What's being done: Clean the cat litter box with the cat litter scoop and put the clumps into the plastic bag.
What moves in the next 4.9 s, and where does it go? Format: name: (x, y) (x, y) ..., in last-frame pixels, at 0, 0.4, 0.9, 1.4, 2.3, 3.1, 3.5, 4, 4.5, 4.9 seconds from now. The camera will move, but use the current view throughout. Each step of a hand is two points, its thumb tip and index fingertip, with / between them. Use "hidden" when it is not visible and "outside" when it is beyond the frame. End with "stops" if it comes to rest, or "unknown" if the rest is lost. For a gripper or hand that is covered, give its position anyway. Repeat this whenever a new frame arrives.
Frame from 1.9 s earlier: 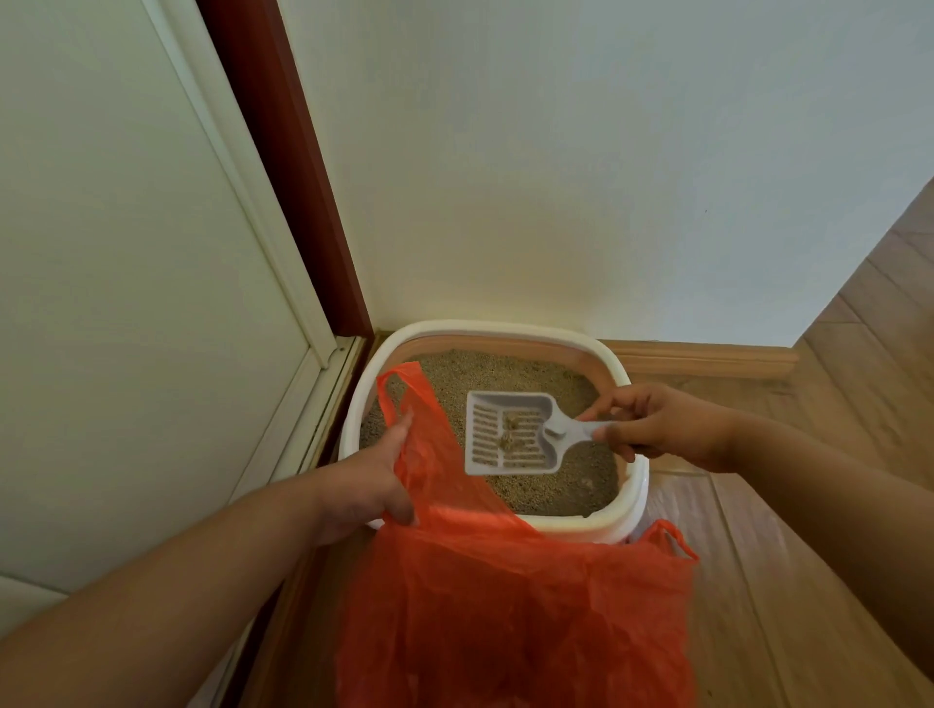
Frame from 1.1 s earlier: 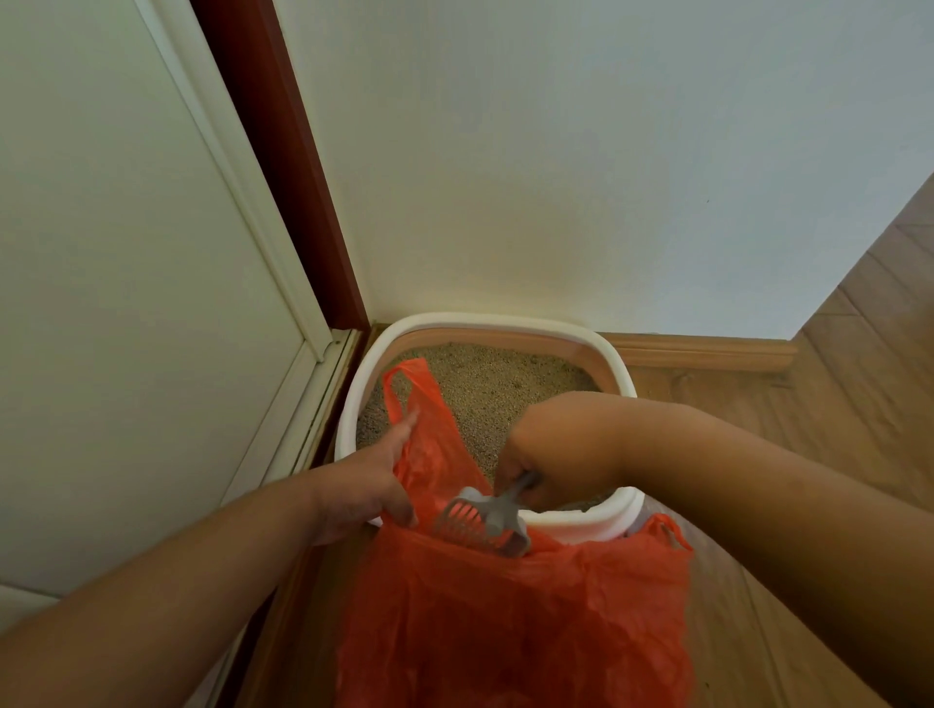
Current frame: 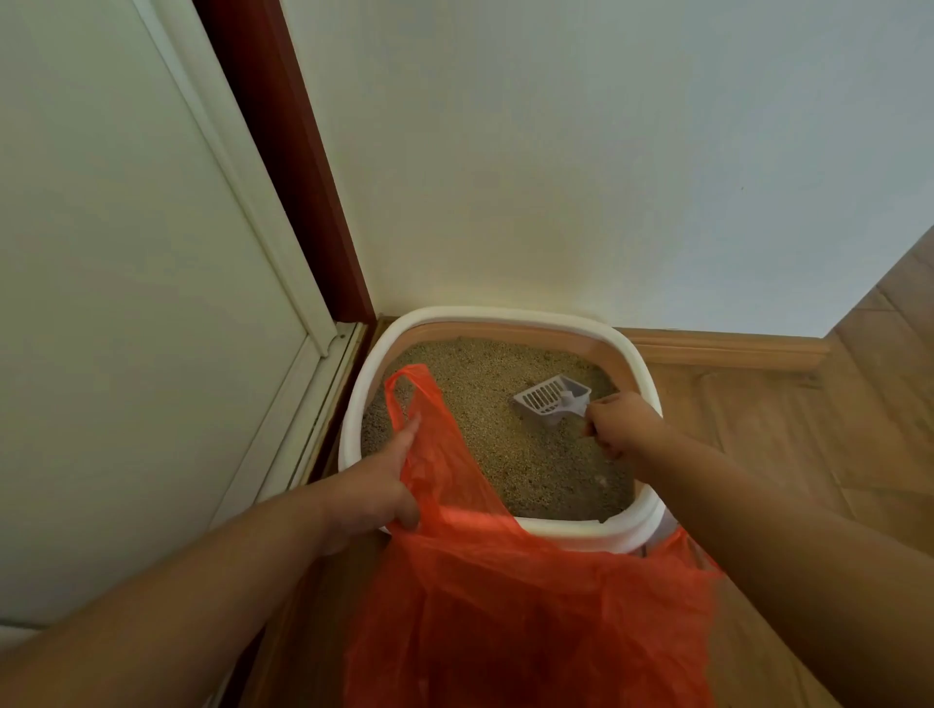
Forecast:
gray slotted litter scoop: (565, 401) (543, 395) (587, 399) (573, 384) (547, 371) (538, 445) (536, 538) (523, 532) (564, 437) (564, 452)
red plastic bag: (522, 606) (514, 599) (514, 599) (512, 590) (523, 599) (520, 623) (519, 627) (518, 623) (522, 614) (523, 622)
left hand: (417, 529)/(421, 407) (418, 532)/(421, 411) (427, 536)/(437, 413) (410, 547)/(426, 426) (420, 538)/(429, 416) (410, 534)/(412, 409) (410, 534)/(414, 408) (407, 532)/(414, 408) (404, 526)/(412, 415) (433, 508)/(446, 416)
right hand: (596, 420)/(585, 435) (563, 416)/(551, 419) (587, 433)/(594, 419) (578, 415)/(580, 407) (572, 409)/(563, 398) (608, 442)/(579, 432) (595, 506)/(548, 501) (558, 496)/(535, 494) (605, 442)/(605, 453) (606, 447)/(610, 456)

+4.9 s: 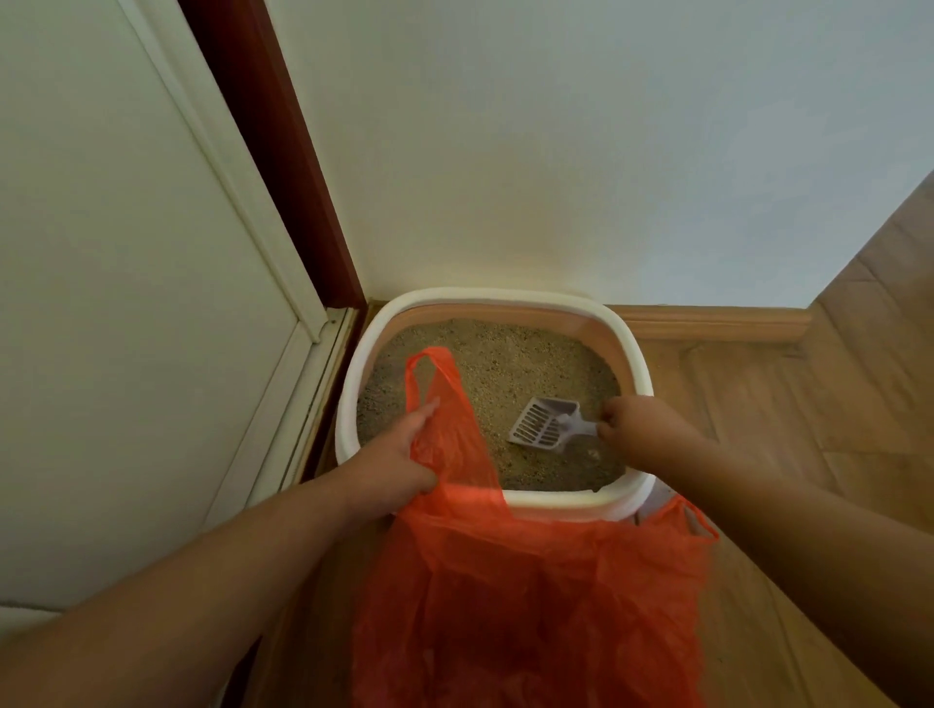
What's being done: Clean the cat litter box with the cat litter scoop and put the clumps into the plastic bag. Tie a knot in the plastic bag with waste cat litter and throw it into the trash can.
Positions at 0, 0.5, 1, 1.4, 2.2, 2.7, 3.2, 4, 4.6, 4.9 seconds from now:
gray slotted litter scoop: (558, 425) (556, 419) (603, 433) (646, 410) stops
red plastic bag: (522, 588) (524, 593) (528, 590) (530, 600) (572, 602) (657, 608) (702, 532) (721, 513) (728, 495) (717, 507)
left hand: (432, 484)/(440, 395) (482, 452)/(486, 391) (471, 449)/(479, 387) (462, 448)/(462, 392) (555, 421)/(567, 409) (722, 458)/(664, 281) (681, 292)/(680, 308) (496, 199)/(565, 141) (650, 247)/(652, 124) (658, 152)/(682, 122)
right hand: (598, 420)/(602, 429) (641, 447)/(622, 432) (664, 451)/(668, 439) (673, 555)/(658, 549) (638, 403)/(639, 408) (682, 400)/(652, 369) (696, 326)/(690, 253) (665, 306)/(660, 254) (673, 241)/(663, 245) (576, 330)/(577, 329)

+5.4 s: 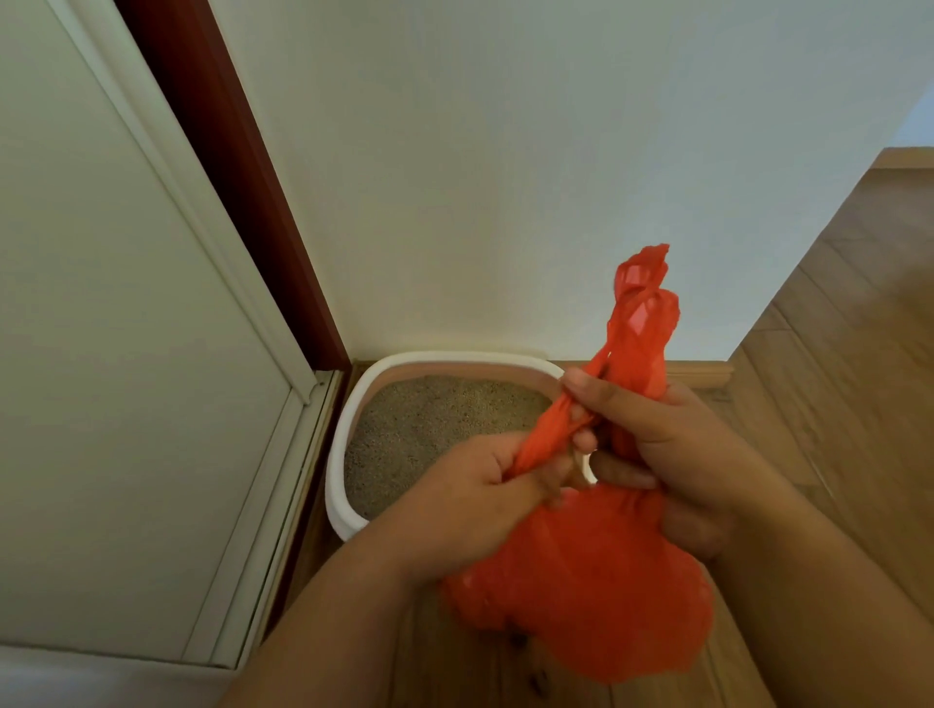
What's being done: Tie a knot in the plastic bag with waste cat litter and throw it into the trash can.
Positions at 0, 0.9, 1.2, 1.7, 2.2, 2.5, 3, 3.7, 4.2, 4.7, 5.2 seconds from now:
red plastic bag: (587, 566) (574, 555) (574, 539) (544, 549) (570, 563) (577, 590) (557, 575) (570, 570) (554, 556) (567, 554) (558, 546)
left hand: (568, 461)/(577, 476) (474, 366)/(516, 395) (457, 360)/(496, 375) (444, 364)/(478, 383) (489, 362)/(529, 328) (549, 436)/(585, 392) (555, 410)/(527, 375) (532, 387)/(559, 387) (516, 393)/(490, 415) (566, 424)/(569, 429) (540, 402)/(529, 417)
right hand: (562, 381)/(571, 414) (581, 427)/(565, 363) (594, 409)/(558, 389) (583, 442)/(541, 381) (582, 393)/(608, 387) (534, 474)/(520, 442) (566, 355)/(549, 390) (572, 345)/(564, 402) (522, 415)/(520, 379) (547, 389)/(603, 368) (533, 435)/(519, 386)

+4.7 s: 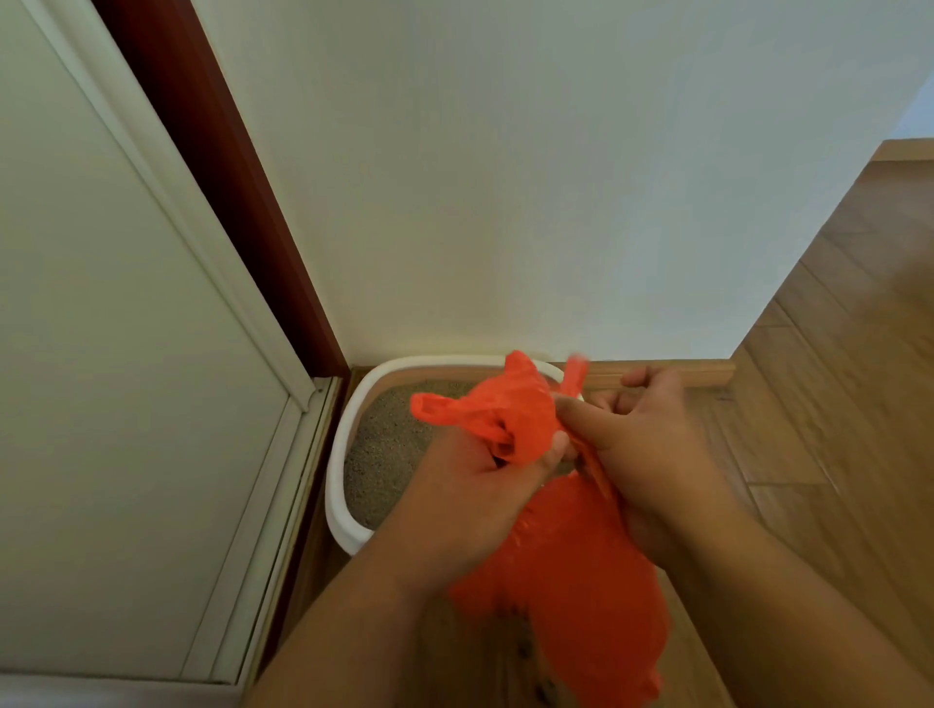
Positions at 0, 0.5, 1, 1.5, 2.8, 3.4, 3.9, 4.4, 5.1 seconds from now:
red plastic bag: (569, 566) (559, 559) (551, 558) (556, 562) (537, 524) (500, 532) (512, 537) (534, 552) (522, 559)
left hand: (565, 432)/(568, 438) (538, 409)/(527, 425) (521, 405)/(528, 434) (525, 408)/(512, 435) (424, 370)/(465, 369) (389, 394)/(405, 411) (413, 375)/(439, 349) (518, 407)/(505, 319) (549, 432)/(526, 410)
right hand: (545, 395)/(602, 372) (531, 443)/(516, 393) (549, 460)/(508, 403) (522, 456)/(523, 399) (616, 330)/(606, 371) (627, 355)/(608, 377) (568, 451)/(556, 419) (538, 445)/(515, 395) (537, 384)/(500, 419)

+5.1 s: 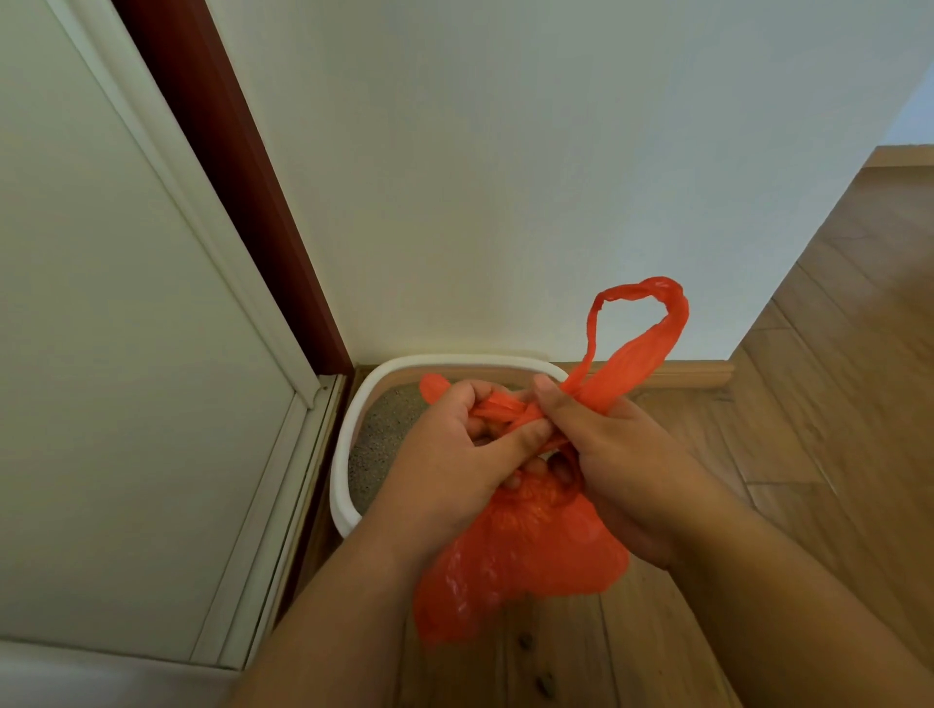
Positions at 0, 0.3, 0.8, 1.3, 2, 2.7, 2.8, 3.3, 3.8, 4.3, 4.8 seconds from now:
red plastic bag: (522, 540) (540, 528) (533, 523) (520, 518) (520, 513) (525, 508) (524, 492) (516, 491) (517, 519) (561, 511) (543, 555)
left hand: (549, 421)/(527, 400) (557, 430)/(538, 403) (534, 402)/(516, 404) (512, 393)/(495, 402) (495, 384)/(484, 391) (465, 377)/(487, 369) (460, 386)/(485, 374) (405, 399)/(432, 391) (458, 381)/(478, 363) (581, 480)/(576, 413) (529, 459)/(546, 451)
right hand: (538, 375)/(503, 409) (540, 379)/(573, 391) (539, 390)/(560, 387) (520, 424)/(495, 388) (512, 439)/(516, 403) (536, 396)/(529, 406) (552, 378)/(534, 399) (616, 364)/(597, 377) (506, 443)/(497, 388) (545, 379)/(524, 377) (501, 444)/(485, 398)

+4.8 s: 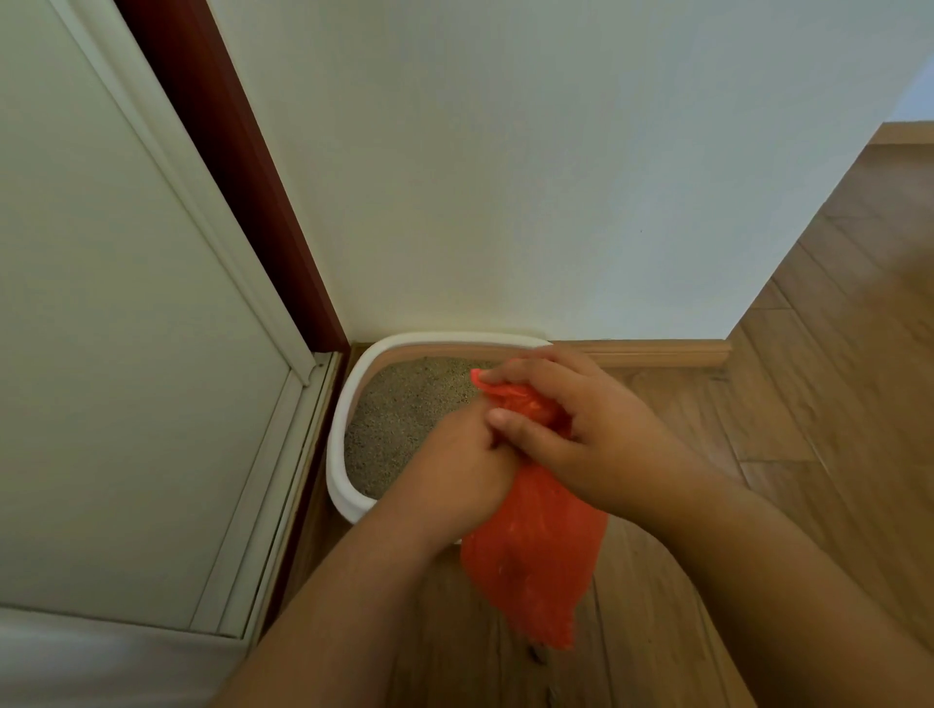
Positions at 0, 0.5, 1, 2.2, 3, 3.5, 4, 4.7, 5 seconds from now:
red plastic bag: (536, 526) (536, 505) (511, 486) (502, 449) hidden hidden hidden hidden hidden
left hand: (524, 432)/(541, 424) (540, 418)/(531, 362) (511, 398)/(500, 371) (494, 392)/(515, 342) unknown
right hand: (495, 416)/(479, 371) (519, 382)/(539, 396) (503, 407)/(485, 363) (501, 378)/(500, 341) unknown

